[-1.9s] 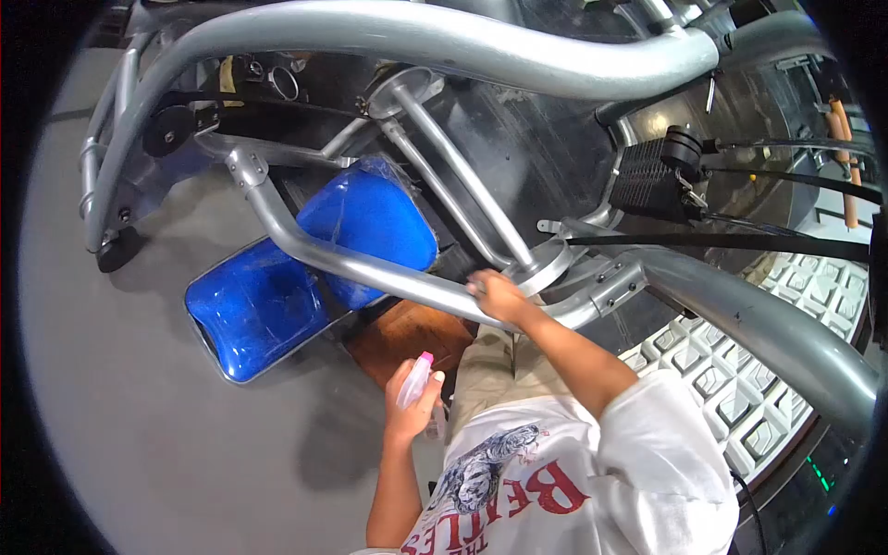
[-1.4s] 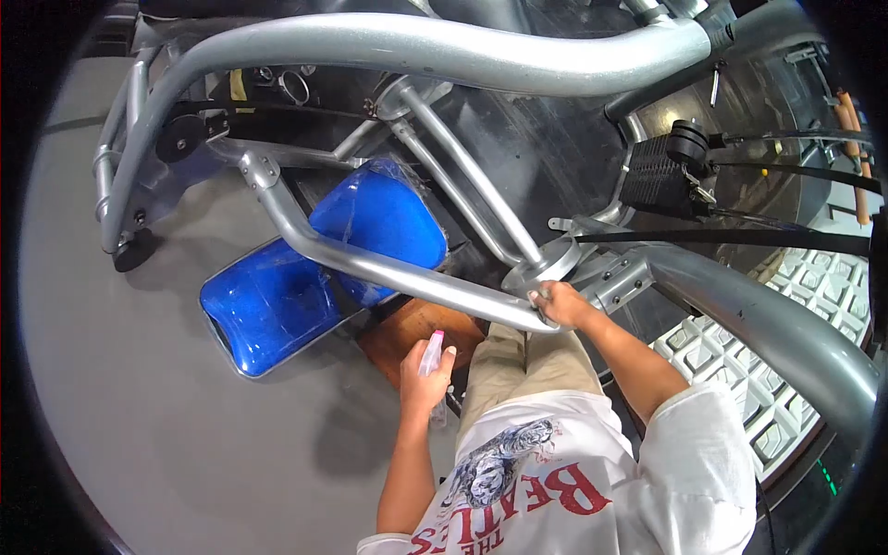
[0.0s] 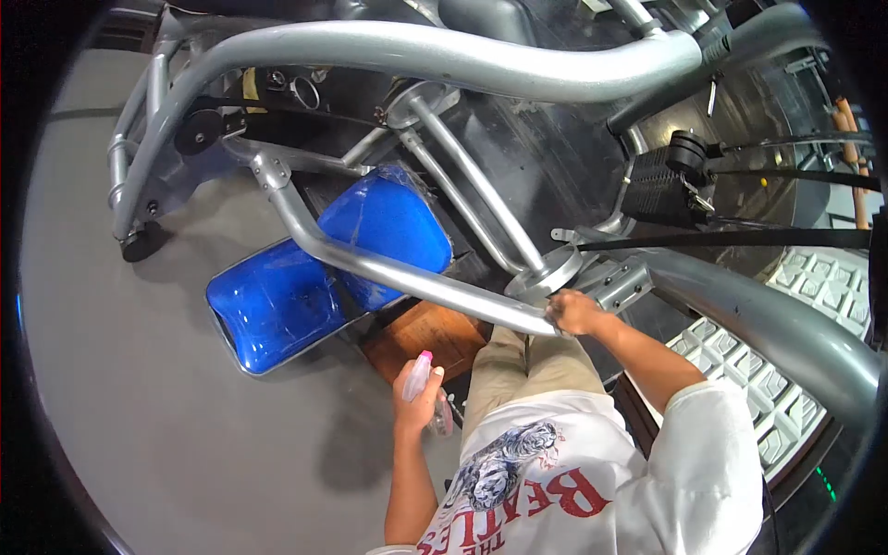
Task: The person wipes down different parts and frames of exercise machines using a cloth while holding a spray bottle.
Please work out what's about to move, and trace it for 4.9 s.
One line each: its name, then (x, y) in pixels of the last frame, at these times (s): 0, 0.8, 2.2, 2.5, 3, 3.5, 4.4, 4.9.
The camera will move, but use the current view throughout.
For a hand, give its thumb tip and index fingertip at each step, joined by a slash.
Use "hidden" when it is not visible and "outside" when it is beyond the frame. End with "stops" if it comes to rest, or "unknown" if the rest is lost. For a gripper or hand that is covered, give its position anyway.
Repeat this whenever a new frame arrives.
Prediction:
clear spray bottle with pink nozzle: (420, 383) (446, 387) (354, 367) (350, 350) (344, 374) (343, 347) (357, 360) (375, 407)
small grey cloth: (554, 309) (529, 308) (397, 268) (508, 298) (321, 255) (472, 277) (536, 301) (316, 250)
left hand: (440, 369)/(434, 371) (463, 371)/(458, 372) (368, 354)/(365, 356) (362, 337)/(361, 341) (356, 361)/(354, 365) (353, 331)/(355, 336) (369, 347)/(369, 349) (386, 393)/(383, 396)
right hand: (546, 307)/(550, 305) (524, 312)/(522, 303) (386, 268)/(397, 263) (499, 287)/(511, 290) (311, 246)/(322, 239) (462, 276)/(479, 277) (523, 299)/(538, 296) (309, 256)/(314, 242)

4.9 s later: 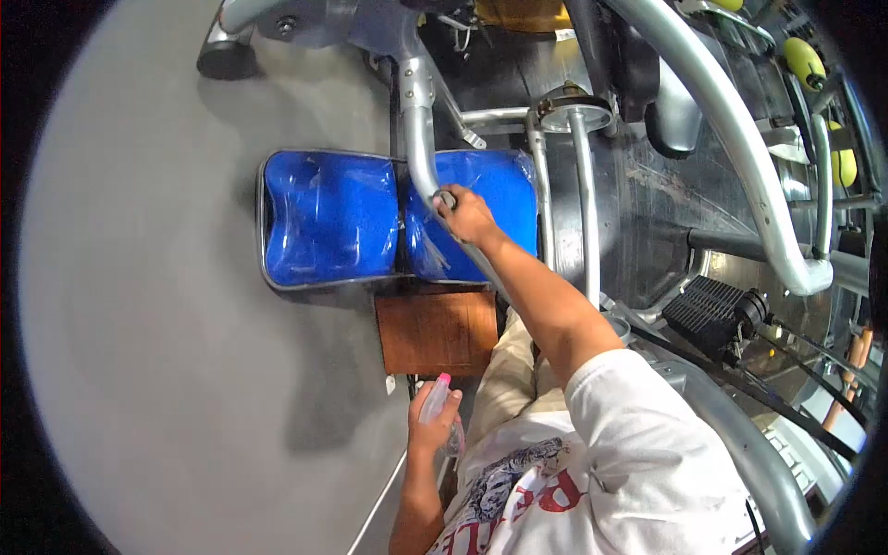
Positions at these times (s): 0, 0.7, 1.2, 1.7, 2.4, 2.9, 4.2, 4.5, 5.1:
clear spray bottle with pink nozzle: (437, 402) (486, 428) (442, 440) (436, 418) (416, 407) (421, 387) (388, 328) (373, 237) (404, 195)
small grey cloth: (445, 200) (553, 349) (418, 193) hidden hidden (401, 171) (393, 148) (461, 230) (418, 138)
left hand: (459, 393)/(451, 394) (505, 418)/(499, 419) (452, 429)/(450, 432) (447, 406)/(446, 408) (428, 395)/(428, 401) (434, 376)/(433, 377) (404, 316)/(401, 319) (387, 221)/(382, 229) (412, 176)/(399, 185)
right hand: (436, 202)/(444, 190) (563, 376)/(548, 363) (420, 231)/(418, 227) (574, 380)/(577, 379) (546, 351)/(552, 347) (402, 203)/(410, 197) (398, 156)/(385, 144) (462, 243)/(453, 221) (415, 141)/(415, 125)

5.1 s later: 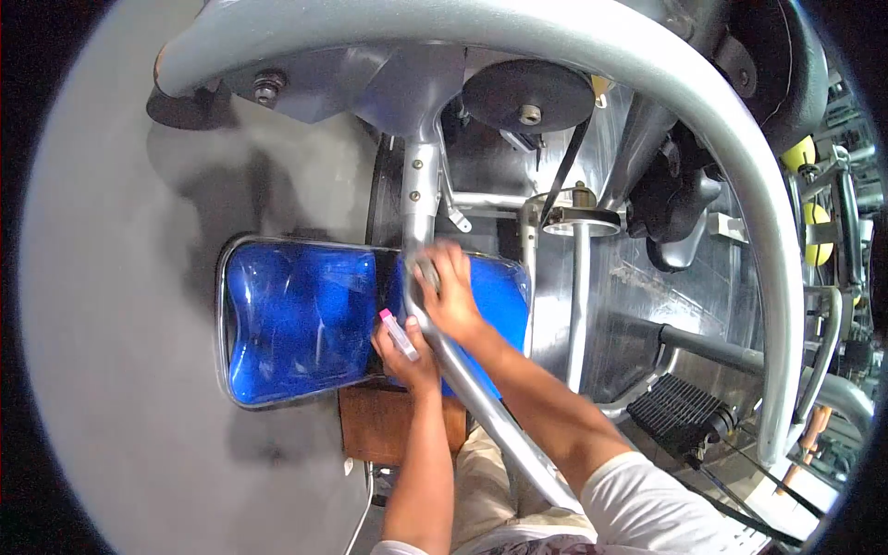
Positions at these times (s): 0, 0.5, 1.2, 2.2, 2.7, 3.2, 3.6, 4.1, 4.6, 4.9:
small grey cloth: (426, 272) (477, 366) (419, 240) (467, 343) (439, 273) (541, 436) (450, 315) (547, 444) (523, 424) (552, 460)
right hand: (421, 274)/(424, 253) (475, 378)/(473, 365) (422, 242)/(435, 221) (470, 347)/(465, 337) (429, 273)/(437, 271) (534, 439)/(535, 433) (442, 313)/(444, 313) (540, 442)/(539, 439) (521, 431)/(520, 415) (545, 459)/(548, 448)

